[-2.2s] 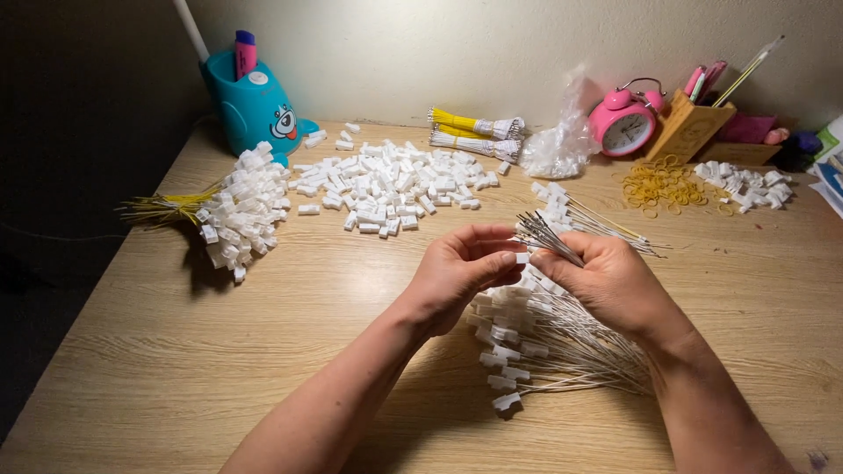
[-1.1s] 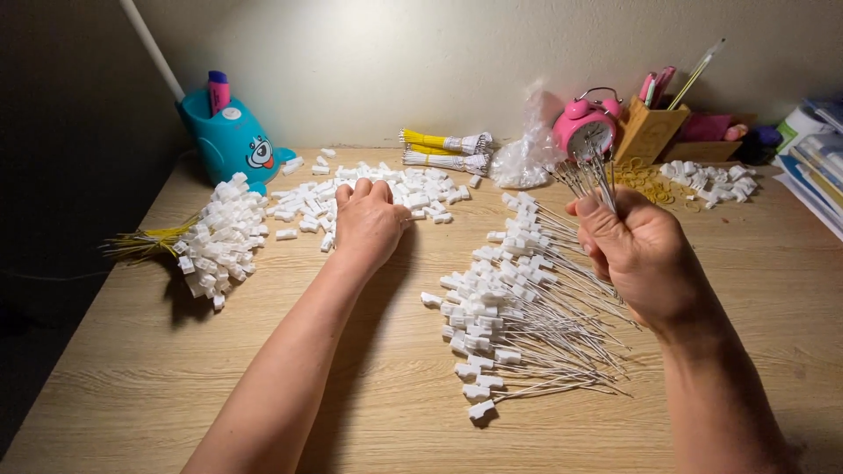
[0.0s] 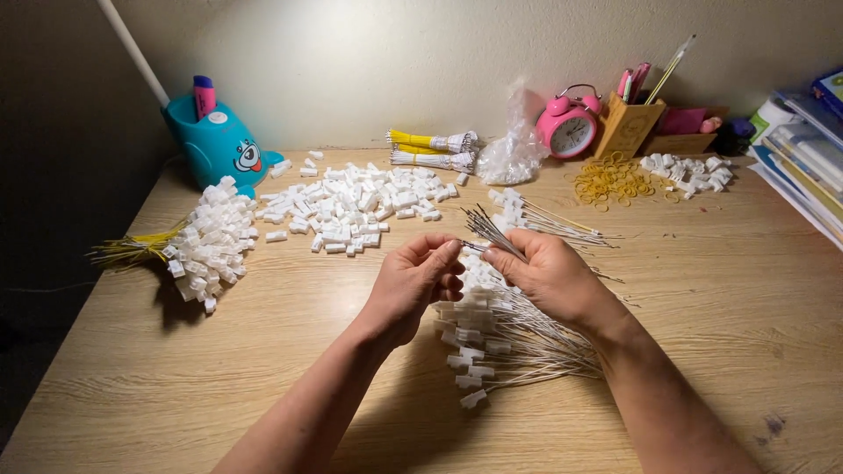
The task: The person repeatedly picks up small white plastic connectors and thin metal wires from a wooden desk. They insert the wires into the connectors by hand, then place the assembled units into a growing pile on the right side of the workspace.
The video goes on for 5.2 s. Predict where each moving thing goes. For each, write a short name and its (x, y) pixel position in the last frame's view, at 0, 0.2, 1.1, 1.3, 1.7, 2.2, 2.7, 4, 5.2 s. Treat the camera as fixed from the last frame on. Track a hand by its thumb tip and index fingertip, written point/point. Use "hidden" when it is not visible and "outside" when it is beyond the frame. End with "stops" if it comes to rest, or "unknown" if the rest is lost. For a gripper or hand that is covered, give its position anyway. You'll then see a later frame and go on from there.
bundle of thin metal-tipped wires: (495, 234) (495, 237) (510, 228) (513, 227) (512, 233) (508, 237) (496, 240) (489, 243) (650, 162)
small white plastic connector: hidden hidden (451, 243) (452, 246) (456, 250) (459, 257) (462, 257) (462, 257) hidden
left hand: (456, 243)/(461, 245) (457, 245)/(463, 248) (449, 246)/(450, 237) (445, 247)/(454, 239) (444, 246)/(462, 246) (446, 245)/(465, 250) (453, 246)/(461, 244) (449, 247)/(457, 248) (484, 291)/(482, 292)
right hand: (485, 252)/(491, 267) (471, 257)/(474, 257) (499, 242)/(501, 252) (499, 239)/(504, 255) (497, 255)/(503, 264) (491, 256)/(496, 265) (491, 264)/(493, 269) (478, 264)/(485, 274) (616, 176)/(601, 192)

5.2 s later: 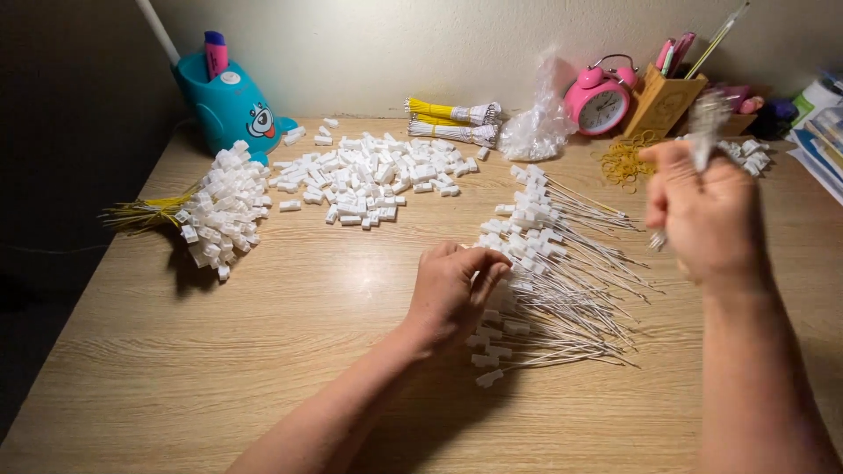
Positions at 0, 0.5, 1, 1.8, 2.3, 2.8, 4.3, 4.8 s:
bundle of thin metal-tipped wires: (705, 136) (672, 140) (635, 152) (538, 207) (548, 201) (554, 202) (533, 219) (527, 221)
left hand: (507, 270)/(505, 271) (408, 186)/(409, 181) (382, 205)/(388, 208) (493, 217)/(500, 213) (490, 225)/(497, 215) (481, 227)/(486, 214) (482, 223)/(490, 223) (484, 227)/(490, 225)
right hand: (664, 151)/(645, 168) (646, 152)/(626, 170) (615, 164)/(594, 182) (514, 222)/(521, 242) (519, 223)/(525, 227) (528, 232)/(534, 230) (529, 238)/(533, 240) (523, 238)/(530, 241)

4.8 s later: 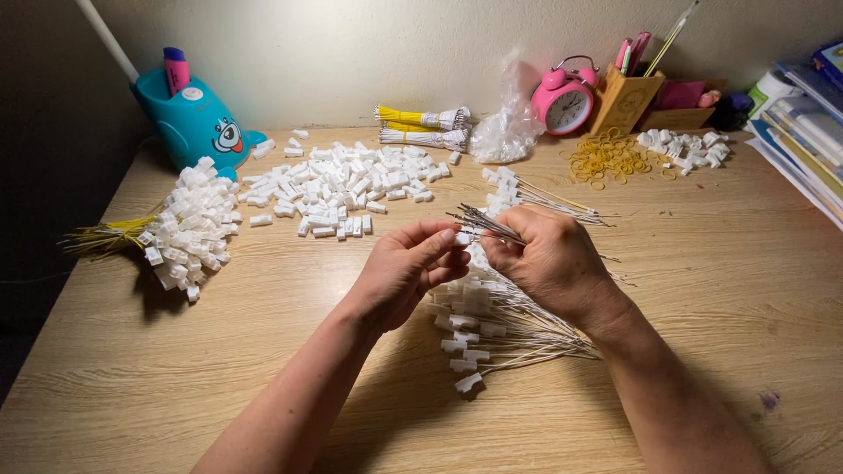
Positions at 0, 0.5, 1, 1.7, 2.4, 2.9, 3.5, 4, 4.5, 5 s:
bundle of thin metal-tipped wires: (491, 224) (491, 224) (486, 228) (670, 122) (523, 190) (499, 203) (516, 199) (509, 205) stops
left hand: (451, 232)/(457, 229) (451, 228)/(455, 226) (452, 231)/(457, 230) (475, 264)/(473, 258) (374, 204)/(372, 207) (465, 225)/(470, 221) (450, 233)/(459, 210) (460, 243)/(449, 193) stops
right hand: (488, 240)/(496, 243) (489, 240)/(495, 243) (483, 241)/(488, 242) (650, 129)/(628, 147) (512, 192)/(519, 224) (493, 215)/(500, 244) (503, 224)/(509, 235) (498, 240)/(502, 245) (499, 236)/(506, 242) (499, 240)/(506, 249)

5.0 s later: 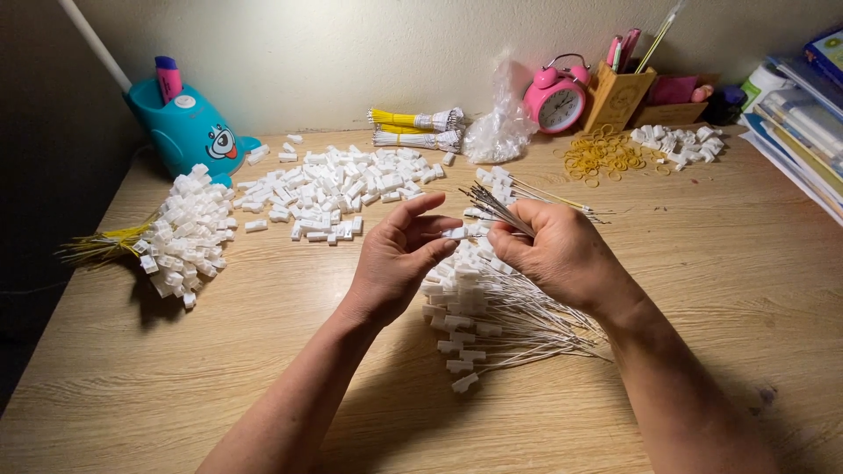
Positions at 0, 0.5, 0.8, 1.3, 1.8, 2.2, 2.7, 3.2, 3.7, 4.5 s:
bundle of thin metal-tipped wires: (498, 209) (499, 214) (497, 215) (492, 219) (483, 227) (566, 168) (591, 146) (518, 192) (508, 197) (495, 217)
small white plastic connector: (453, 233) (457, 236) (459, 237) (463, 239) (462, 243) (442, 261) hidden hidden hidden hidden
small white plastic connector: hidden hidden hidden hidden hidden hidden hidden hidden (449, 226) (454, 243)
left hand: (456, 245)/(442, 195) (459, 248)/(445, 197) (463, 249)/(450, 196) (469, 252)/(452, 197) (466, 252)/(449, 201) (469, 264)/(469, 236) (388, 214)/(376, 206) (363, 223)/(363, 220) (440, 218)/(455, 215) (443, 222)/(455, 236)
right hand: (493, 240)/(500, 250) (494, 242)/(501, 251) (491, 239)/(499, 251) (490, 239)/(494, 247) (485, 245)/(483, 246) (550, 190)/(537, 202) (584, 168)/(575, 194) (495, 210)/(506, 219) (486, 225)/(499, 233) (487, 247)/(495, 256)

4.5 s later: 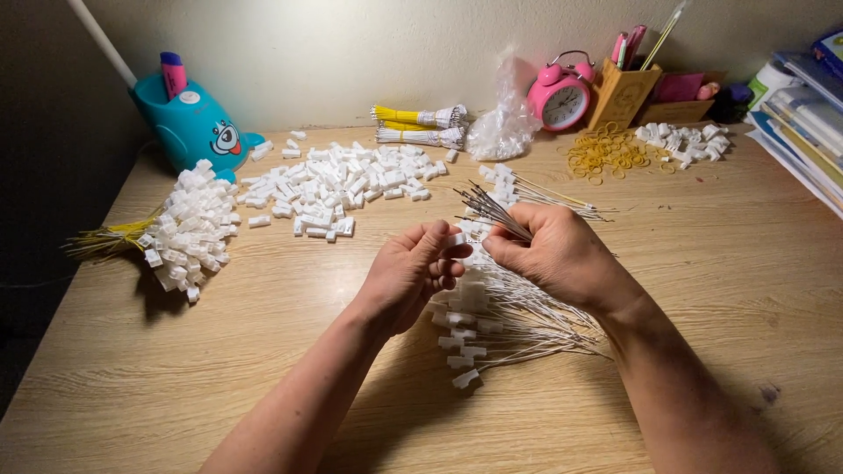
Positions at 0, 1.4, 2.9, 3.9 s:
bundle of thin metal-tipped wires: (497, 213) (492, 219) (504, 192) (487, 207)
left hand: (444, 219)/(457, 232) (458, 234)/(469, 228) (357, 238)/(363, 234) (455, 224)/(461, 224)
right hand: (488, 244)/(496, 252) (488, 242)/(500, 253) (499, 195)/(504, 226) (480, 224)/(498, 251)

